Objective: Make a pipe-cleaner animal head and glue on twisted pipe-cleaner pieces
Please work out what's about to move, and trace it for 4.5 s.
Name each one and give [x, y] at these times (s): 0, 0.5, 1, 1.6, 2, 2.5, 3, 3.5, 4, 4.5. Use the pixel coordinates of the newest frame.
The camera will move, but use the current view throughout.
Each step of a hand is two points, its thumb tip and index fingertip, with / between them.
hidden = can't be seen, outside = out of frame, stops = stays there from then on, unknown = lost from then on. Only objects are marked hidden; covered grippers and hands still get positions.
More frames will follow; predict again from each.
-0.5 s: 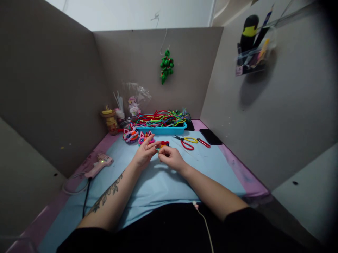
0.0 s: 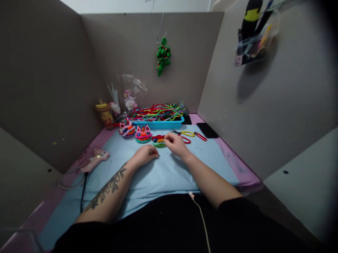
left hand: [158, 156]/[158, 155] [158, 146]/[156, 147] [150, 140]/[147, 135] [150, 140]/[148, 136] [151, 141]/[150, 137] [155, 143]/[154, 138] [155, 142]/[155, 142] [160, 145]/[159, 146] [159, 147]/[159, 147] [159, 144]/[158, 145]
right hand: [165, 141]/[165, 142] [163, 143]/[163, 145] [159, 149]/[159, 151] [158, 151]/[158, 153] [158, 151]/[158, 153] [158, 149]/[158, 151] [155, 147]/[157, 148] [159, 142]/[158, 142] [160, 143]/[158, 144] [168, 136]/[165, 138]

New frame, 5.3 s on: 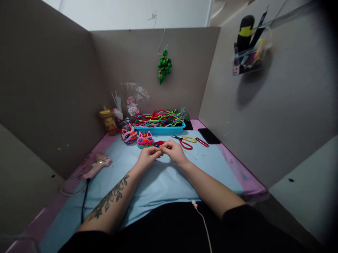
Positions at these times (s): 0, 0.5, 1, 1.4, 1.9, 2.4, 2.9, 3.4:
right hand: [161, 148]/[162, 150] [165, 146]/[165, 150] [162, 147]/[161, 147] [164, 147]/[164, 150] [167, 144]/[169, 145] [160, 148]/[161, 146] [164, 147]/[163, 150] [166, 145]/[165, 149]

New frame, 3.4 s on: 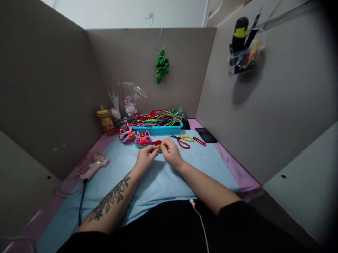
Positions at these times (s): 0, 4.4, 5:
pink hot glue gun: [95, 167] [148, 149] [156, 155]
red and green pipe-cleaner animal head: [157, 144] [162, 141] [164, 139]
left hand: [159, 150]/[159, 150] [153, 157]/[149, 151] [152, 163]/[153, 162]
right hand: [163, 145]/[163, 149] [170, 137]/[173, 137] [171, 136]/[174, 136]

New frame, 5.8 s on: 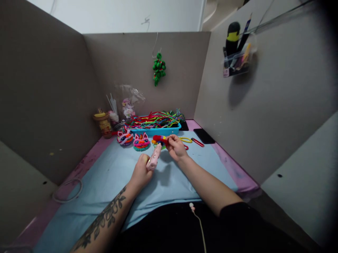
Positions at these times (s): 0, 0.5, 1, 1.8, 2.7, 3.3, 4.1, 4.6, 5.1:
pink hot glue gun: [154, 157] [154, 158] [154, 157] [154, 158] [155, 157] [159, 161] [114, 164] [86, 166] [86, 166]

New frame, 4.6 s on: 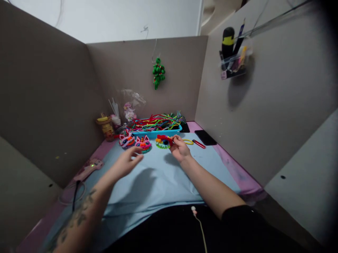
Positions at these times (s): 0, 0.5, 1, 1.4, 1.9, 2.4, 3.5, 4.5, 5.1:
red and green pipe-cleaner animal head: [164, 142] [162, 143] [159, 145] [154, 146] stops
left hand: [142, 157]/[141, 152] [161, 152]/[161, 145] [156, 147]/[157, 146] [150, 145]/[153, 144] [151, 146]/[153, 145] [152, 147]/[155, 146] [149, 147]/[152, 146] stops

